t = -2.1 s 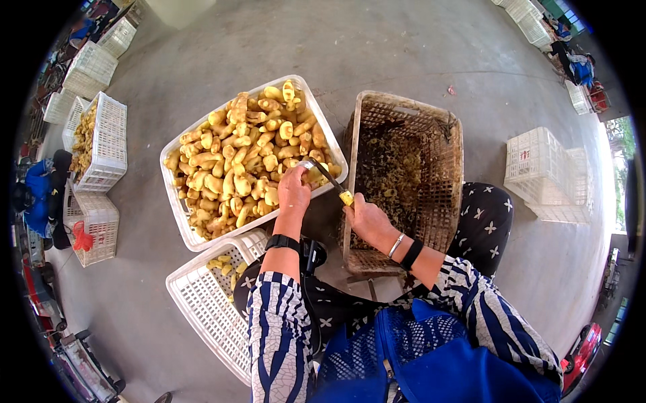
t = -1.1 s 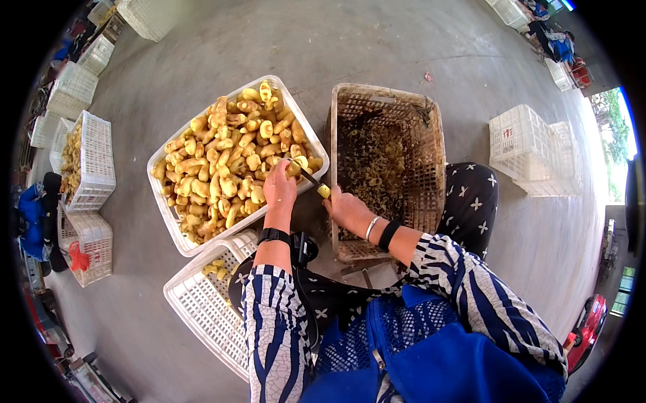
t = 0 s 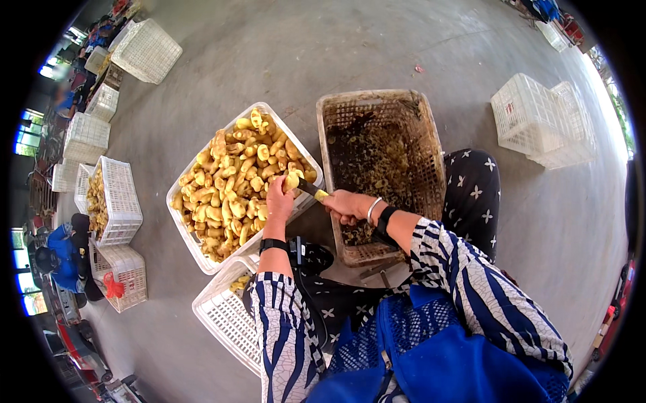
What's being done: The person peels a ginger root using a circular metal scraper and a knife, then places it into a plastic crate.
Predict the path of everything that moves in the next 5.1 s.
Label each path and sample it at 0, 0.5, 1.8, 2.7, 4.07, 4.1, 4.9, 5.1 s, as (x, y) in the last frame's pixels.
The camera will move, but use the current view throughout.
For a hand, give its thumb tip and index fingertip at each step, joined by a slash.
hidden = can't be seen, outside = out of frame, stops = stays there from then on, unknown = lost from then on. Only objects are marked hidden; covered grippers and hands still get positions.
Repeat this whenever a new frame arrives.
knife with yellow handle: (312, 189) (312, 192) (353, 216) (382, 217) (392, 223) (391, 224) (407, 233) (402, 238)
knobby ginger piece: (292, 180) (292, 183) (350, 206) (387, 211) (392, 220) (390, 220) (388, 225) (385, 230)
left hand: (291, 189)/(286, 176) (299, 187)/(288, 177) (354, 219)/(355, 203) (388, 220)/(386, 209) (391, 234)/(386, 210) (389, 234)/(385, 211) (389, 238)/(382, 212) (387, 244)/(383, 219)
right hand: (323, 203)/(328, 212) (319, 202)/(333, 212) (385, 223)/(385, 210) (410, 218)/(413, 210) (416, 237)/(420, 225) (416, 237)/(420, 225) (422, 256)/(419, 244) (421, 258)/(422, 249)

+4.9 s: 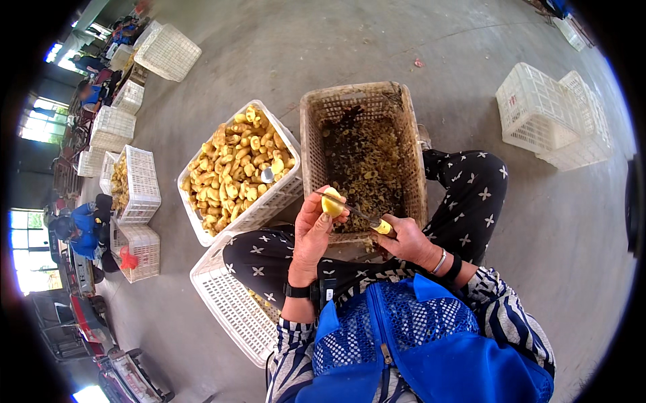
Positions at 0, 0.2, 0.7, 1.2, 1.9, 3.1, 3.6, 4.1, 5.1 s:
knife with yellow handle: (363, 216) (360, 220) (356, 222) (359, 214) (352, 216) (341, 215) (344, 216) (348, 206) (332, 208)
knobby ginger piece: (332, 203) (330, 206) (331, 208) (318, 204) (323, 209) (317, 204) (319, 207) (320, 207) (308, 197)
left hand: (329, 214)/(330, 190) (327, 219)/(331, 197) (332, 219)/(332, 199) (311, 211)/(319, 194) (318, 212)/(323, 193) (317, 199)/(318, 190) (316, 201)/(315, 190) (307, 203)/(324, 194) (308, 197)/(310, 187)
right hand: (377, 239)/(377, 228) (378, 242)/(380, 233) (376, 240)/(379, 230) (377, 239)/(378, 241) (369, 244)/(374, 236) (354, 236)/(363, 240) (361, 229)/(361, 253) (360, 230)/(368, 233) (342, 227)/(355, 219)

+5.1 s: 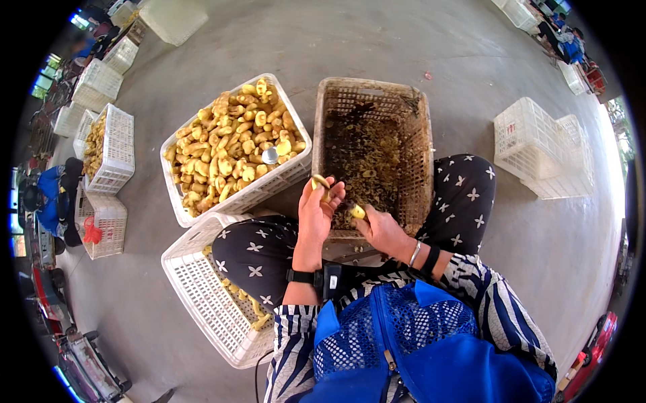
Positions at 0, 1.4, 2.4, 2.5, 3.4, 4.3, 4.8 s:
knife with yellow handle: (344, 200) (320, 167) (325, 169) (326, 168) (352, 170) (351, 197) (358, 201)
knobby ginger piece: (321, 185) (301, 154) (305, 154) (307, 155) (318, 156) (305, 170) (306, 172)
left hand: (321, 185)/(324, 175) (303, 160)/(296, 154) (308, 161)/(298, 150) (310, 162)/(302, 153) (317, 160)/(315, 150) (300, 176)/(305, 157) (303, 183)/(301, 159)
right hand: (354, 222)/(366, 216) (328, 184)/(339, 184) (334, 185)/(343, 186) (332, 187)/(338, 189) (355, 192)/(357, 198) (371, 223)/(371, 223) (376, 233)/(376, 220)

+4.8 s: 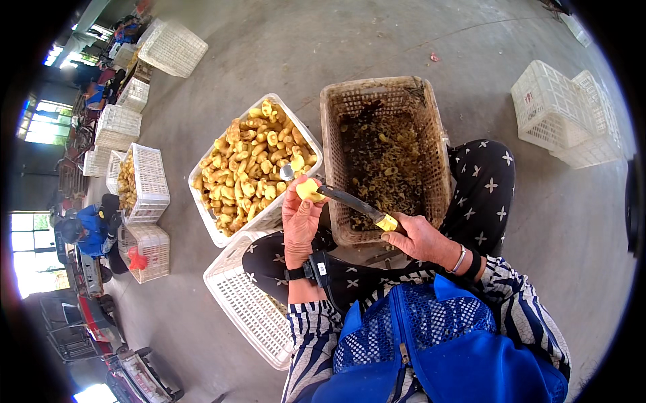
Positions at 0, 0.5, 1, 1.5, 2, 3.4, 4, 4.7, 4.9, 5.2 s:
knife with yellow handle: (365, 209) (368, 209) (369, 201) (375, 210) (373, 208) (379, 208) (377, 212) (380, 209) (378, 211) (378, 214)
knobby ginger piece: (310, 189) (317, 190) (329, 183) (326, 186) (326, 185) (327, 187) (334, 186) (327, 188) (327, 187) (332, 189)
left hand: (308, 201)/(305, 177) (317, 202)/(312, 179) (334, 192)/(322, 174) (325, 195)/(320, 173) (327, 196)/(320, 174) (335, 199)/(320, 179) (342, 195)/(329, 180) (333, 200)/(319, 180) (336, 200)/(320, 180) (340, 197)/(328, 182)
right hand: (385, 238)/(386, 225) (388, 238)/(395, 249) (389, 223)/(388, 247) (393, 240)/(397, 230) (390, 240)/(394, 231) (397, 240)/(403, 231) (395, 238)/(406, 230) (396, 239)/(400, 229) (396, 241)/(400, 231) (397, 239)/(408, 231)

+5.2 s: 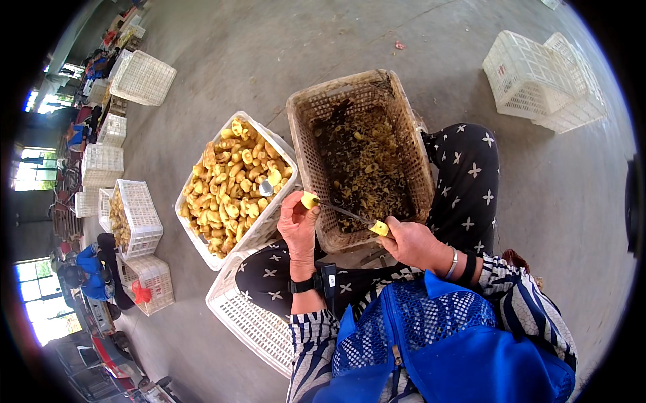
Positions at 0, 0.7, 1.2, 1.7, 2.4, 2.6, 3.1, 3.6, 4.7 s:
knife with yellow handle: (358, 218) (367, 177) (354, 218) (355, 219) (358, 218) (358, 220) (359, 219) (354, 223) (385, 172)
knobby ginger piece: (309, 200) (304, 204) (290, 208) (298, 205) (296, 205) (298, 206) (299, 207) (297, 204) hidden
left hand: (318, 206)/(303, 194) (309, 217)/(294, 198) (300, 219)/(282, 202) (310, 214)/(292, 198) (305, 216)/(288, 200) (308, 218)/(290, 202) (311, 217)/(292, 202) (311, 215)/(293, 198) (234, 272)/(223, 265)
right hand: (382, 239)/(392, 230) (377, 215)/(384, 213) (376, 242)/(379, 236) (378, 239)/(385, 256) (384, 239)/(390, 252) (384, 241)/(386, 251) (381, 243)/(383, 249) (380, 235)/(386, 262) (393, 206)/(398, 212)

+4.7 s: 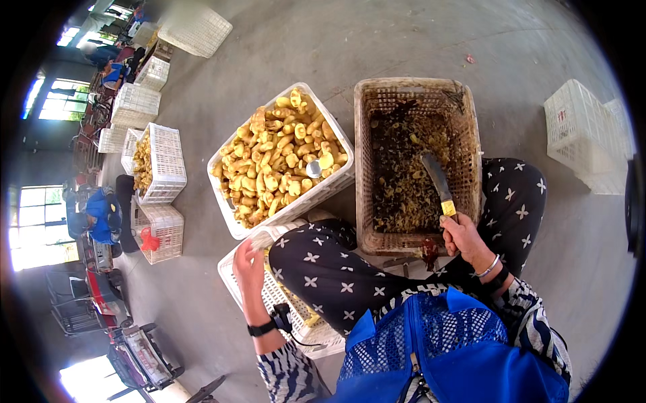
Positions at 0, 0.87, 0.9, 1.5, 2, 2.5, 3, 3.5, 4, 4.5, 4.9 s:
knife with yellow handle: (441, 187) (431, 168) (423, 162) (408, 231) (412, 238) (457, 195) (418, 257) (426, 232) (438, 218) (406, 203) (333, 152)
flat yellow ginger slice: (326, 161) (350, 169) (366, 177) (399, 232) (400, 247) (391, 274) (396, 258) (393, 274) (380, 259) (250, 279) hidden
left hand: (261, 248)/(250, 238) (355, 178)/(349, 169) (365, 183)/(360, 173) (397, 239)/(393, 222) (397, 252)/(393, 233) (386, 277)/(381, 247) (398, 271)/(382, 240) (393, 279)/(382, 246) (383, 255)/(373, 241) (262, 277)/(246, 272) (260, 236)/(254, 227)
right hand: (441, 223)/(443, 231) (424, 208)/(428, 209) (420, 204)/(424, 205) (436, 246)/(442, 237) (441, 250)/(445, 235) (460, 219)/(468, 213) (447, 269)/(450, 259) (457, 247)/(460, 241) (442, 253)/(447, 246) (416, 229)/(425, 232) (351, 170)/(359, 162)

